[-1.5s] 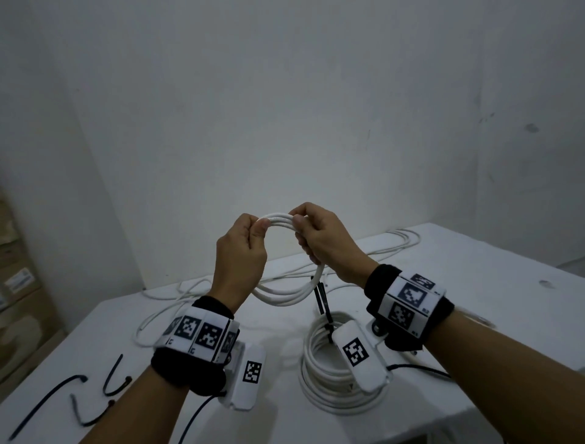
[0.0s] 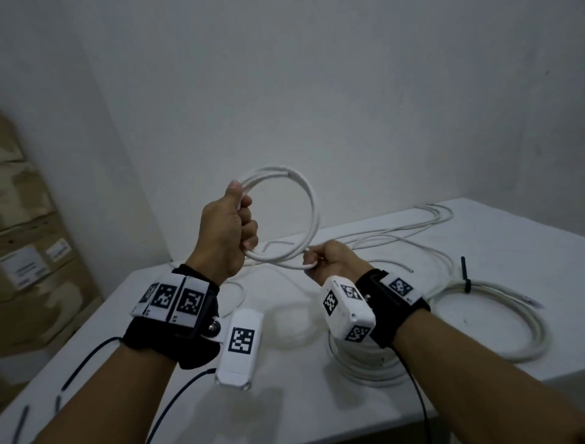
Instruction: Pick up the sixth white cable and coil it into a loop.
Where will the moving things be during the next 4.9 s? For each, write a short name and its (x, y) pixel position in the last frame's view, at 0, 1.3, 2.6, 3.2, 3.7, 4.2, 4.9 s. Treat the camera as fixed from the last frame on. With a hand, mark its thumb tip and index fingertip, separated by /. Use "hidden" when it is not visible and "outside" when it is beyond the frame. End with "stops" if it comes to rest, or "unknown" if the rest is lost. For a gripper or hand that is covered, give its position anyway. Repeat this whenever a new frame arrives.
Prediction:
white cable: (279, 216) (315, 204) (321, 179) (292, 154) (273, 163) (257, 201) (284, 216)
left hand: (234, 180)/(247, 202) (295, 158)/(282, 157) (301, 134)/(306, 164) (250, 121)/(261, 147) (221, 133)/(237, 159) (214, 163)/(224, 187) (245, 176)/(250, 200)
right hand: (311, 254)/(307, 247) (326, 150)/(339, 186) (333, 141)/(343, 160) (258, 294)/(245, 329) (289, 239)/(269, 262) (316, 219)/(316, 213) (301, 180)/(285, 183)

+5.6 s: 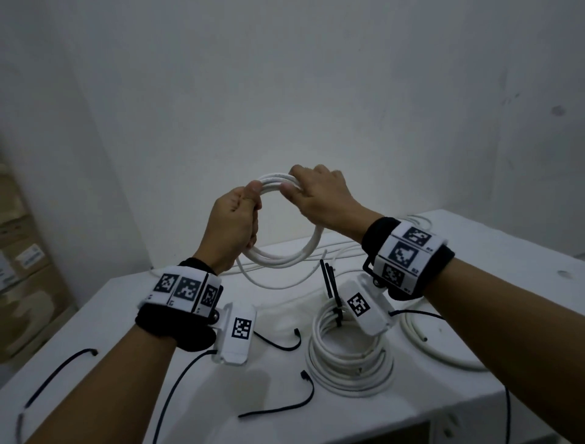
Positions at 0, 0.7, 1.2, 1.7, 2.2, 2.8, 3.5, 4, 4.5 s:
white cable: (282, 222) (281, 204) (262, 190) (274, 222) (292, 227) (295, 232) (284, 254) (248, 266) (235, 282)
black zip tie: (287, 406) (287, 406) (287, 406) (287, 406) (287, 406) (287, 406) (287, 406) (287, 406) (270, 391)
left hand: (254, 178)/(259, 206) (260, 170)/(257, 194) (233, 154)/(229, 180) (246, 181)/(238, 205) (271, 191)/(264, 214) (279, 203)/(259, 206) (280, 222)/(280, 228) (246, 223)/(244, 233) (233, 236)/(232, 248)
right hand: (281, 180)/(294, 188) (280, 166)/(289, 171) (289, 239)/(299, 261) (321, 230)/(316, 218) (313, 188)/(307, 199) (319, 194)/(310, 190) (284, 219)/(282, 209) (290, 297)/(288, 298) (298, 385)/(295, 382)

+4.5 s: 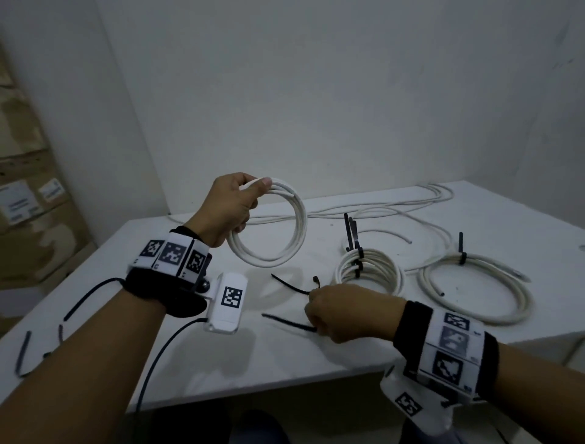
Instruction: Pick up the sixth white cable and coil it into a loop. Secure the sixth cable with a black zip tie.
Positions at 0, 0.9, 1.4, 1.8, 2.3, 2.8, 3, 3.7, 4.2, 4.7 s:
white cable: (266, 222) (303, 244) (315, 242) (307, 243) (307, 234) (313, 235) (317, 234) (329, 242) (332, 226) (348, 240)
black zip tie: (294, 324) (318, 193) (308, 211) (318, 192) (324, 193) (331, 201) (335, 204) (334, 205) (333, 161) (341, 173)
left hand: (268, 176)/(265, 189) (301, 181)/(304, 197) (303, 190)/(304, 201) (306, 188)/(310, 195) (312, 193)/(313, 191) (318, 200)/(315, 201) (322, 200)/(319, 200) (339, 185)/(339, 177) (334, 167)/(336, 171) (349, 181)/(346, 199)
right hand: (320, 322)/(317, 320) (312, 220)/(305, 214) (317, 230)/(310, 221) (325, 187)/(316, 197) (329, 185)/(322, 197) (335, 194)/(329, 205) (336, 198)/(337, 208) (333, 182)/(335, 183) (330, 144)/(329, 145) (333, 158)/(343, 172)

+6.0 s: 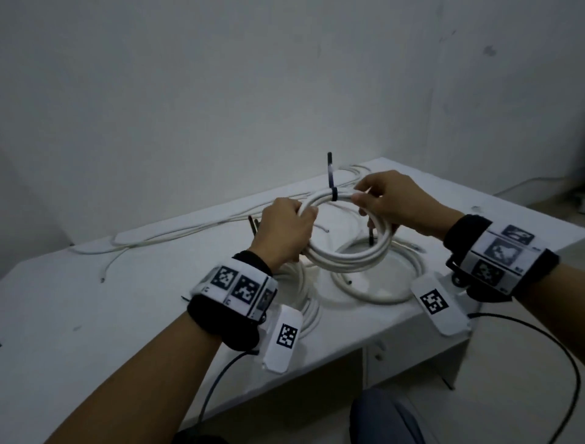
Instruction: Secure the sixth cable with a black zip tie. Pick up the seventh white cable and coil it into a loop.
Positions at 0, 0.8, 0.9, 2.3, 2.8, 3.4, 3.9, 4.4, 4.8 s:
white cable: (346, 230) (376, 266) stops
black zip tie: (333, 183) (363, 221) stops
short white cable: (324, 215) (324, 215) (324, 215) (278, 201) (279, 172) (272, 149) (254, 159) (258, 167) (258, 167)
left hand: (314, 204)/(311, 228) (341, 244)/(341, 245) (328, 229)/(332, 224) (230, 224)/(225, 211) (234, 129)/(241, 149) (229, 134)/(244, 156) (195, 116)/(209, 135) (222, 103)/(227, 127) (206, 136)/(210, 144)
right hand: (351, 191)/(352, 197) (382, 231)/(385, 219) (370, 221)/(367, 218) (292, 188)/(295, 188) (316, 134)/(326, 142) (303, 110)/(302, 119) (267, 173)/(280, 157) (263, 131)/(274, 137) (267, 108)/(278, 121)

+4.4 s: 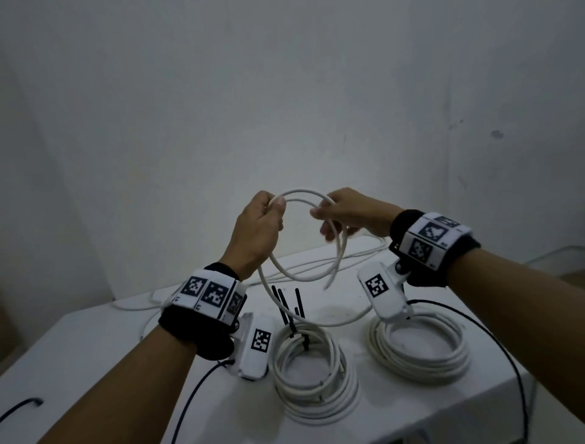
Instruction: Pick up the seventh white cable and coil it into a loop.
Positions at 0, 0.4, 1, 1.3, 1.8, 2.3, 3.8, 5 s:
short white cable: (304, 244) (306, 244) (294, 253) (276, 251) (283, 255) (281, 263) (298, 302) (313, 310)
left hand: (280, 193)/(281, 211) (263, 217)/(266, 223) (255, 224)/(259, 225) (236, 215)/(235, 217) (242, 221)/(240, 223) (245, 224)/(247, 228) (293, 256)/(287, 263) (289, 268)/(290, 276)
right hand: (309, 213)/(316, 217) (315, 196)/(324, 207) (312, 209)/(303, 229) (328, 238)/(335, 260) (325, 258)/(318, 255) (313, 251)/(300, 250) (308, 251)/(312, 274) (306, 277)/(307, 272)

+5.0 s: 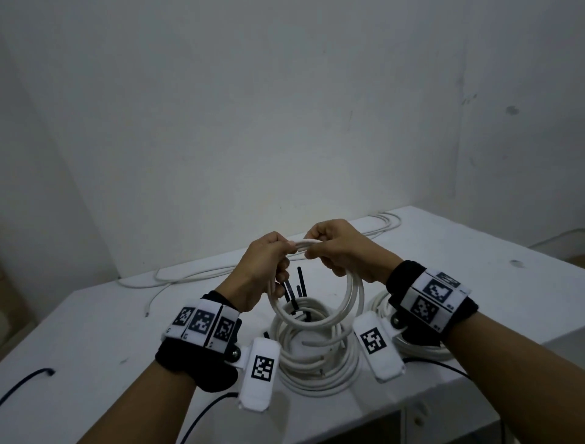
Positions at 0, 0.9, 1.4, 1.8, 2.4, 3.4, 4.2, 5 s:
short white cable: (314, 287) (306, 269) (303, 279) (302, 274) (292, 259) (283, 262) (278, 267) (277, 266)
left hand: (291, 245)/(292, 253) (277, 225)/(286, 244) (295, 234)/(297, 247) (277, 235)/(290, 249) (266, 216)/(278, 228) (259, 227)/(256, 229) (245, 243)/(252, 236) (246, 230)/(250, 225)
right hand: (308, 254)/(309, 250) (307, 224)/(307, 240) (296, 235)/(293, 235) (308, 228)/(293, 230) (320, 228)/(303, 239) (308, 222)/(299, 237) (305, 244)/(291, 233) (286, 223)/(275, 217)

